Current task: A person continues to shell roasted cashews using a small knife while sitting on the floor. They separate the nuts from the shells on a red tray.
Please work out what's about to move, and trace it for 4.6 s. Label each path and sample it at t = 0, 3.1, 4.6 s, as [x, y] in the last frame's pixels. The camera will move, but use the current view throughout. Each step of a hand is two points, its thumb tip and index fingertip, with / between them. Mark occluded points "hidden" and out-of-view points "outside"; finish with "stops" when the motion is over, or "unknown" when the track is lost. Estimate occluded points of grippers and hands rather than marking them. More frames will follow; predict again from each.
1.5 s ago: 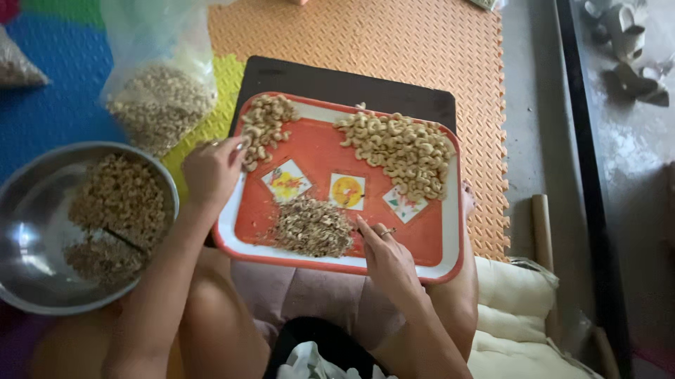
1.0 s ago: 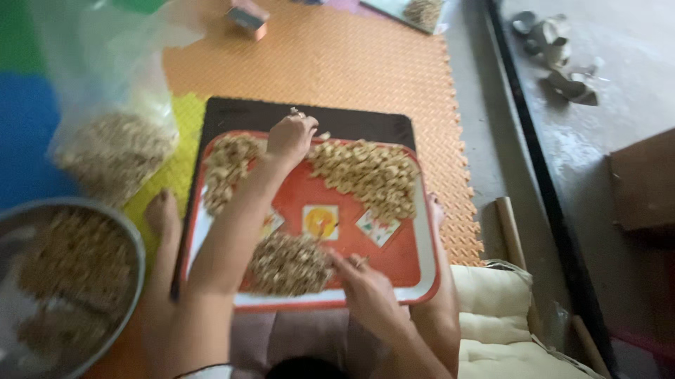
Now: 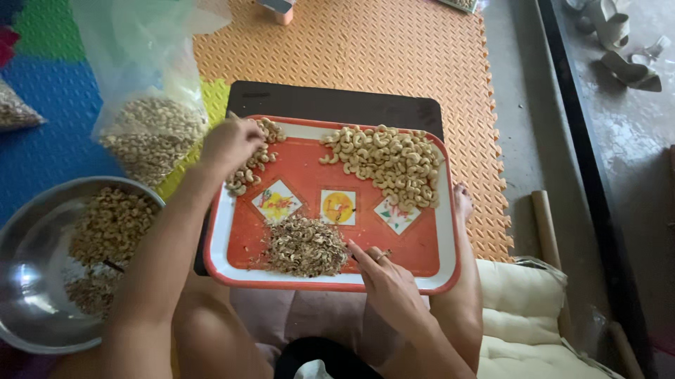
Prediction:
left hand: [261, 148]/[262, 145] [189, 159]/[183, 156] [316, 232]/[324, 215]
right hand: [361, 272]/[352, 248] [454, 71]/[461, 88] [395, 221]/[380, 199]

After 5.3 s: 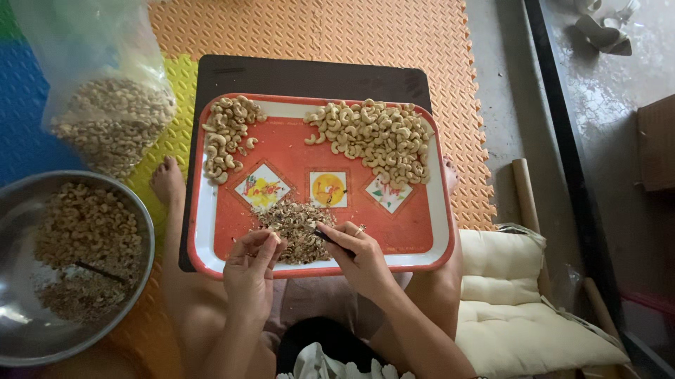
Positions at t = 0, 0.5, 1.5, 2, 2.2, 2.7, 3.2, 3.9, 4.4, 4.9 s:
small black-handled knife: [331, 241] [327, 236] [301, 249] [302, 247] [302, 250] [301, 245] [302, 239] [301, 245] stops
cashew nut: [275, 237] [275, 239] [288, 237] [290, 236] [290, 236] [287, 235] stops
left hand: [272, 247]/[268, 241] [273, 247]/[268, 243] [287, 247]/[282, 238] [288, 252]/[283, 242] [288, 252]/[282, 242] [289, 249]/[285, 240] [290, 245]/[286, 237] [278, 242]/[275, 234] [281, 243]/[276, 231] [284, 245]/[282, 232]
right hand: [328, 250]/[318, 229] [329, 249]/[320, 225] [311, 259]/[297, 233] [310, 263]/[295, 236] [307, 261]/[294, 234] [309, 259]/[295, 234] [311, 257]/[297, 233] [307, 259]/[296, 228] [306, 259]/[293, 232] [304, 260]/[290, 234]

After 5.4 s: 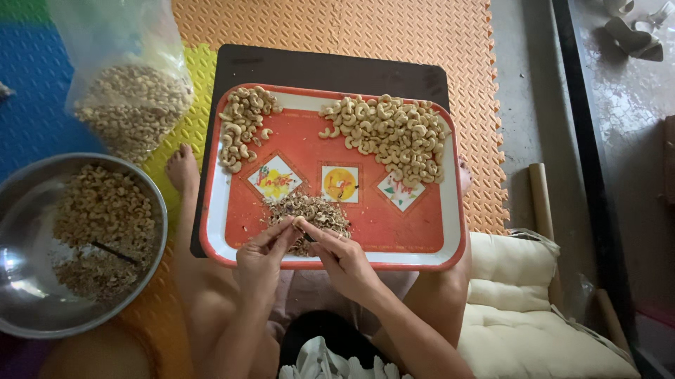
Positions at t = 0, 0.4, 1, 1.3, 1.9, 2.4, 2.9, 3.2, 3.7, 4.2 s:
cashew nut: [298, 221] [297, 220] [297, 219] [297, 217] [279, 213] [291, 216] [295, 218] [296, 218] [296, 218] [280, 212]
left hand: [295, 235]/[292, 223] [295, 235]/[293, 224] [296, 237]/[294, 226] [296, 235]/[294, 224] [275, 231]/[272, 216] [291, 231]/[285, 219] [294, 234]/[292, 223] [295, 233]/[293, 223] [294, 233]/[293, 222] [278, 229]/[275, 216]
right hand: [313, 249]/[297, 220] [310, 247]/[292, 220] [315, 248]/[301, 227] [312, 243]/[300, 226] [323, 243]/[312, 216] [308, 246]/[293, 219] [314, 246]/[297, 224] [313, 244]/[299, 223] [312, 241]/[300, 222] [322, 243]/[310, 215]

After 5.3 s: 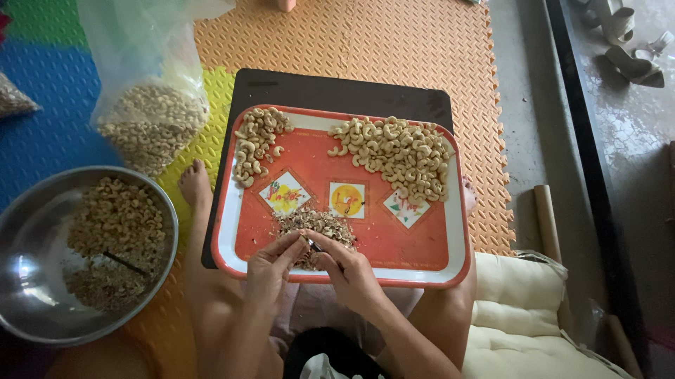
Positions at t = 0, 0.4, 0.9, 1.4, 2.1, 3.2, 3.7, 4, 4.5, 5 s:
small black-handled knife: [315, 246] [316, 246] [331, 235] [320, 242] [316, 249] hidden [318, 247] stops
left hand: [303, 251]/[301, 236] [307, 248]/[304, 237] [302, 246]/[300, 232] [292, 244]/[296, 233] [296, 244]/[303, 234] [306, 242]/[309, 238] [292, 240]/[299, 234] [296, 241]/[300, 234] stops
right hand: [322, 261]/[309, 239] [325, 263]/[310, 235] [333, 255]/[327, 224] [326, 258]/[318, 230] [322, 263]/[311, 233] [327, 265]/[310, 239] [327, 263]/[313, 235] [317, 263]/[307, 234] stops

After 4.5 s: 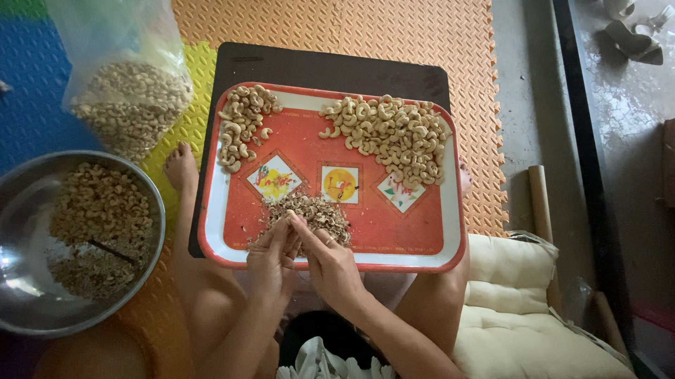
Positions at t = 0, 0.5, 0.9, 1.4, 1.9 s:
right hand: [305, 249]/[289, 222] [306, 245]/[292, 220] [314, 247]/[303, 218] [305, 250]/[297, 220] [304, 249]/[297, 218]

